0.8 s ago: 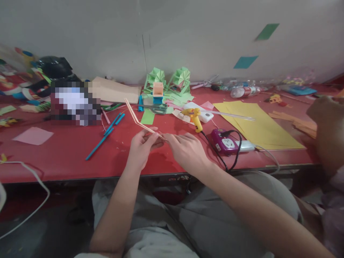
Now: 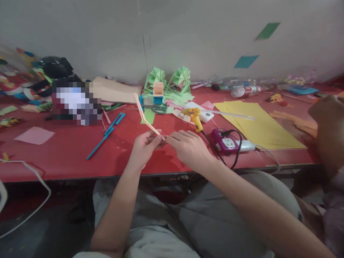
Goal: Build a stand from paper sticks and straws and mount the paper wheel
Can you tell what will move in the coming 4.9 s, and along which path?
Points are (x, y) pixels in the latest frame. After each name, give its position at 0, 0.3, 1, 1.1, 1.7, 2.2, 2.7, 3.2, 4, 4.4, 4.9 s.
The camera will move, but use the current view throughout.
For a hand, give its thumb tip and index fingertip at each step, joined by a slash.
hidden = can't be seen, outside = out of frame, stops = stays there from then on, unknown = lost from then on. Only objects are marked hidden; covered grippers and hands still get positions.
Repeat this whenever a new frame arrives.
peach folded paper strip: (153, 129) (151, 129) (157, 132) (153, 130) (143, 129) (150, 131) (152, 129) (151, 130) (133, 128) stops
peach folded paper strip: (154, 128) (152, 128) (159, 132) (154, 129) (145, 128) (152, 130) (154, 128) (155, 129) (166, 124) (148, 128) (155, 130)
left hand: (164, 135)/(162, 131) (165, 137)/(162, 131) (172, 144)/(167, 139) (167, 141)/(164, 136) (157, 137)/(155, 133) (165, 142)/(161, 138) (165, 141)/(163, 137) (164, 142)/(163, 132) (138, 136)/(133, 127) (157, 133)/(156, 134) (163, 141)/(161, 134)
right hand: (175, 143)/(167, 144) (172, 144)/(168, 145) (173, 145)/(179, 148) (179, 142)/(180, 142) (174, 138)/(172, 139) (175, 144)/(174, 145) (167, 145)/(166, 147) (163, 153)/(163, 149) (173, 136)/(171, 135) (170, 146)/(159, 143) (162, 151)/(158, 149)

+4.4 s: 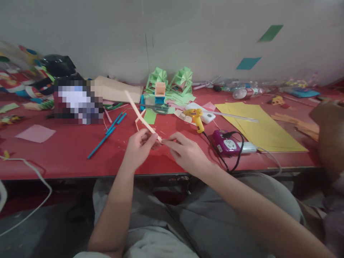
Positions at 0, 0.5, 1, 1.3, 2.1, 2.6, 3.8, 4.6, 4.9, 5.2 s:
peach folded paper strip: (150, 128) (157, 130) (158, 131) (158, 131) (161, 127) (166, 125) (184, 123) (181, 125) (174, 130) (173, 131)
left hand: (159, 133)/(158, 134) (164, 142)/(162, 135) (166, 146)/(164, 139) (167, 148)/(163, 138) (169, 151)/(170, 138) (169, 151)/(168, 147) (169, 148)/(169, 143) (170, 150)/(169, 156) (169, 146)/(169, 149) (168, 144)/(167, 149)
right hand: (172, 146)/(161, 143) (164, 151)/(159, 149) (167, 149)/(162, 152) (165, 150)/(163, 155) (163, 140)/(165, 144) (162, 140)/(165, 148) (175, 128)/(179, 133) (174, 127)/(177, 133) (166, 134)/(169, 140) (166, 136)/(172, 141)

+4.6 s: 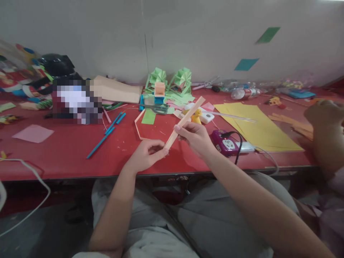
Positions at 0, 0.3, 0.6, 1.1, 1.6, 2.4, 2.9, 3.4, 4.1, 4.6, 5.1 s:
peach folded paper strip: (181, 125) (174, 130) (172, 131) (170, 129) (167, 131) (170, 133) (164, 147) (162, 147) (162, 138) stops
left hand: (170, 150)/(168, 156) (169, 146)/(168, 149) (168, 144)/(167, 149) (167, 141)/(169, 143) (165, 140)/(166, 142) (170, 146)/(166, 148) (169, 147)/(161, 150) (160, 136)/(160, 141) (154, 132)/(149, 132) (153, 134)/(149, 134) (155, 137)/(150, 134)
right hand: (174, 127)/(177, 133) (166, 134)/(169, 140) (166, 136)/(172, 141) (166, 137)/(170, 141) (166, 139)/(169, 143) (165, 140)/(169, 140) (166, 140)/(164, 141) (168, 147)/(156, 133) (164, 142)/(162, 140) (169, 142)/(175, 150) (171, 137)/(170, 145)

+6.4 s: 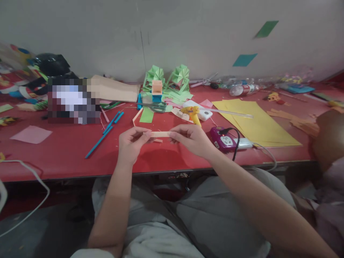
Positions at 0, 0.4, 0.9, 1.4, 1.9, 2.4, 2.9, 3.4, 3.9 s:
peach folded paper strip: (134, 123) (134, 123) (134, 123) (134, 123) (134, 123) (134, 123) (134, 123) (135, 122) (143, 128)
peach folded paper strip: (160, 134) (161, 137) (160, 133) (165, 133) (161, 132) (164, 132) (167, 129) (170, 124) (166, 128)
left hand: (152, 132)/(150, 132) (153, 135)/(150, 135) (152, 132)/(149, 132) (156, 134)/(156, 133) (151, 130)/(148, 125) (153, 130)/(149, 126) (134, 134)/(137, 126) (140, 132)/(139, 132) (147, 140)/(146, 141)
right hand: (169, 134)/(168, 138) (171, 137)/(171, 141) (172, 133)/(173, 138) (173, 133)/(168, 130) (168, 138)/(165, 127) (177, 127)/(177, 117) (178, 131)/(181, 127) (171, 133)/(174, 133) (170, 137)/(167, 138)

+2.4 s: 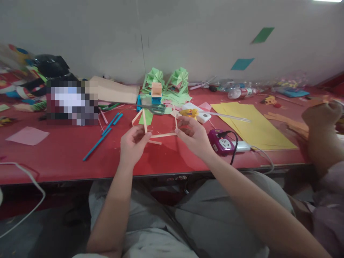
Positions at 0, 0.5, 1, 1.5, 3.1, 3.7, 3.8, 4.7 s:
peach folded paper strip: (133, 123) (133, 123) (134, 125) (143, 131) (146, 135) stops
peach folded paper strip: (163, 135) (166, 131) (169, 127) (165, 131) (169, 131) (166, 129) stops
thin blue straw: (110, 125) (110, 125) hidden hidden (111, 126) (120, 111) (135, 111) (169, 120)
thick blue straw: (97, 145) (97, 145) hidden hidden (101, 136) (108, 124) (116, 118) (146, 123)
left hand: (152, 133)/(148, 128) (132, 136)/(136, 128) (139, 135)/(138, 134) (146, 143)/(145, 144) (102, 136)/(100, 136) (106, 126)/(109, 123) (118, 120)/(122, 119) (155, 124)/(155, 125)
right hand: (176, 130)/(176, 119) (177, 134)/(180, 130) (170, 136)/(173, 135) (169, 140)/(166, 141) (170, 145)/(169, 147) (175, 146)/(167, 145) (177, 146)/(166, 144) (170, 129)/(170, 124)

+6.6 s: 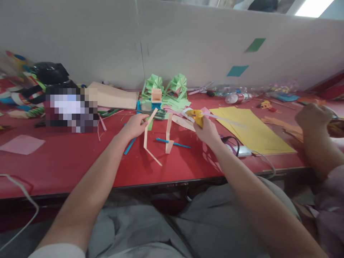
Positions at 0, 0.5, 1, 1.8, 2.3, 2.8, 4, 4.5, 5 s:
peach folded paper strip: (146, 138) (151, 142) (152, 142) (154, 145) stops
yellow hot glue gun: (197, 116) (190, 121) (182, 127) (170, 130) (170, 131) (177, 128) (186, 132) stops
left hand: (148, 122)/(150, 117) (149, 127)/(148, 129) (148, 128)/(147, 131) (153, 128)/(155, 130) (153, 128)/(155, 129) (151, 128)/(151, 131) (153, 128)/(153, 125) (153, 128)/(153, 128) (152, 129)/(152, 128)
right hand: (195, 124)/(196, 122) (184, 129)/(187, 131) (179, 135)/(180, 136) (167, 137)/(167, 135) (168, 137)/(170, 137) (174, 135)/(179, 135) (184, 141)/(183, 137) (185, 138)/(185, 136) (184, 138)/(184, 135)

